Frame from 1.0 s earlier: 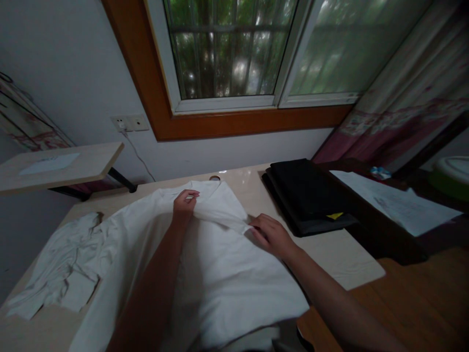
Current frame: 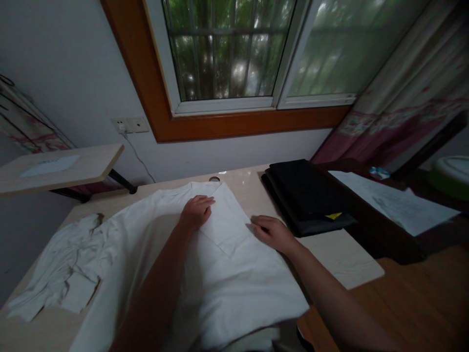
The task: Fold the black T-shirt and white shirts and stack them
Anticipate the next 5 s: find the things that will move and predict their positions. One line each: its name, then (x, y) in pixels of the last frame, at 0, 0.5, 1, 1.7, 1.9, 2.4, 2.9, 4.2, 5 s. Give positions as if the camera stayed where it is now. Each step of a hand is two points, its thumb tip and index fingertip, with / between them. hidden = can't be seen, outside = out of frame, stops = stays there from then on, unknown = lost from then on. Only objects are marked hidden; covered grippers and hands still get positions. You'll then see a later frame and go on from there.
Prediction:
white short-sleeved T-shirt: (194, 264) (194, 265) (195, 264) (194, 263) (194, 263) (191, 265) (198, 264) (198, 263) (205, 265)
left hand: (208, 208)/(217, 202) (206, 207)/(215, 201) (205, 207)/(214, 202) (204, 206)/(212, 201) (205, 206)/(211, 201) (183, 206)/(184, 199) (179, 209)/(176, 198) (168, 208)/(163, 198) (174, 209)/(170, 199)
right hand: (253, 226)/(259, 235) (257, 231)/(254, 227) (256, 227)/(254, 228) (215, 200)/(220, 188) (215, 199)/(220, 187) (221, 199)/(223, 189) (236, 197)/(237, 187) (223, 192)/(224, 184) (236, 194)/(236, 185)

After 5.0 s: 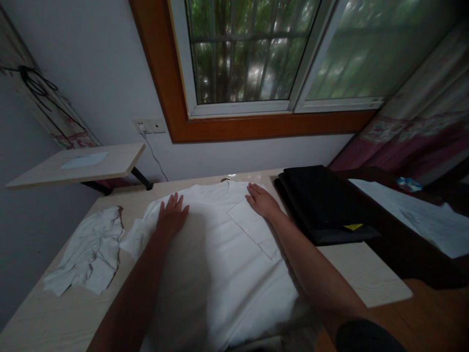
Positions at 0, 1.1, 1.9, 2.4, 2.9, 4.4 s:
left hand: (186, 207)/(183, 197) (131, 220)/(127, 222) unknown
right hand: (248, 196)/(248, 188) (248, 196)/(247, 188) (248, 196)/(247, 189) (249, 196)/(246, 189) (214, 212)/(216, 212) (167, 284)/(171, 266)

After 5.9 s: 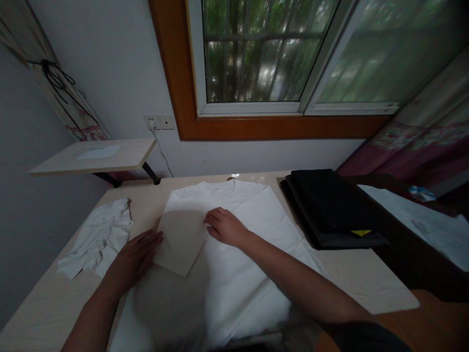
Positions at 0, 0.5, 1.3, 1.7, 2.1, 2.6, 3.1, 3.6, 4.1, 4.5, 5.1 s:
white short-sleeved T-shirt: (217, 262) (220, 261) (219, 261) (218, 261) (219, 262) (220, 254) (220, 246) (218, 243) (220, 247) (223, 249) (221, 246)
left hand: (154, 253)/(163, 239) (176, 236)/(183, 220) (185, 201)/(182, 190) (181, 202)/(184, 200) (185, 217)/(184, 208) (184, 202)/(184, 194) (184, 191)/(184, 185) (184, 188)/(184, 181) (182, 201)/(181, 190) (177, 227)/(181, 214) (175, 209)/(179, 201)
right hand: (207, 229)/(204, 223) (210, 229)/(205, 222) (213, 229)/(206, 220) (246, 212)/(240, 204) (268, 212)/(265, 204) (262, 200)/(260, 194) (255, 189)/(255, 183) (253, 185)/(253, 180) (257, 195)/(255, 186) (264, 215)/(259, 204) (257, 202)/(255, 193)

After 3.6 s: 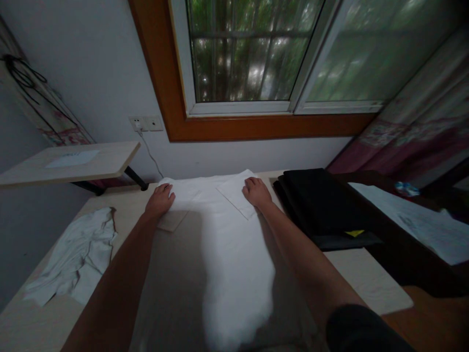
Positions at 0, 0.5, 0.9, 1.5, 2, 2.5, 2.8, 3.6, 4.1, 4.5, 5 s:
white short-sleeved T-shirt: (211, 250) (213, 255) (216, 259) (213, 255) (211, 247) (211, 245) (209, 247) (209, 251) (209, 254) stops
left hand: (173, 194)/(173, 186) (171, 208)/(170, 196) (166, 237)/(170, 223) (164, 217)/(168, 207) (165, 204)/(169, 195) (164, 207)/(167, 196) (161, 214)/(163, 202) (160, 216)/(162, 204) (151, 236)/(154, 222) (146, 241)/(149, 226) (146, 241)/(149, 226)
right hand: (246, 187)/(246, 182) (250, 197)/(248, 188) (257, 219)/(252, 207) (250, 205)/(248, 195) (243, 193)/(242, 184) (243, 191)/(241, 182) (239, 194)/(237, 187) (252, 214)/(250, 203) (258, 216)/(255, 205) stops

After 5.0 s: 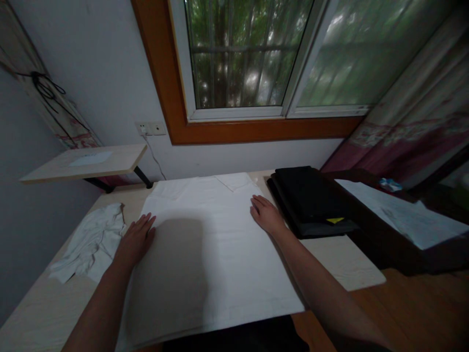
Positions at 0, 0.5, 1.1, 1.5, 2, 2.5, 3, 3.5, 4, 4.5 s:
left hand: (153, 230)/(155, 218) (153, 230)/(155, 218) (152, 229)/(156, 221) (143, 228)/(147, 220) (142, 229)/(145, 221) (140, 238)/(144, 228) (140, 242)/(144, 229) (147, 213)/(142, 206) (146, 215)/(143, 210) (142, 228)/(140, 221)
right hand: (253, 208)/(251, 200) (255, 207)/(252, 200) (257, 206)/(255, 203) (262, 203)/(260, 201) (265, 206)/(262, 203) (268, 213)/(265, 208) (269, 215)/(267, 209) (259, 197)/(259, 193) (266, 201)/(264, 195) (272, 211)/(267, 204)

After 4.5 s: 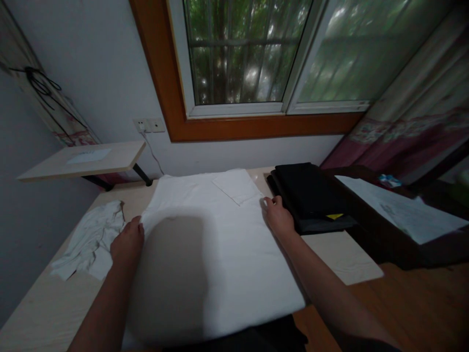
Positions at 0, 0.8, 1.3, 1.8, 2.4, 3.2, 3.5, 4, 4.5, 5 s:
white short-sleeved T-shirt: (208, 244) (208, 247) (210, 251) (210, 251) (210, 250) (198, 243) (195, 242) (187, 245) stops
left hand: (142, 225)/(140, 219) (146, 216)/(143, 211) (143, 225)/(142, 222) (143, 230)/(143, 223) (183, 218)/(184, 208) unknown
right hand: (271, 208)/(266, 201) (264, 201)/(261, 192) (270, 210)/(266, 200) (271, 213)/(267, 203) (261, 203)/(265, 203) (226, 219)/(224, 215) (217, 217)/(217, 212) (166, 215)/(170, 208) (169, 219)/(165, 221) (210, 216)/(211, 209)

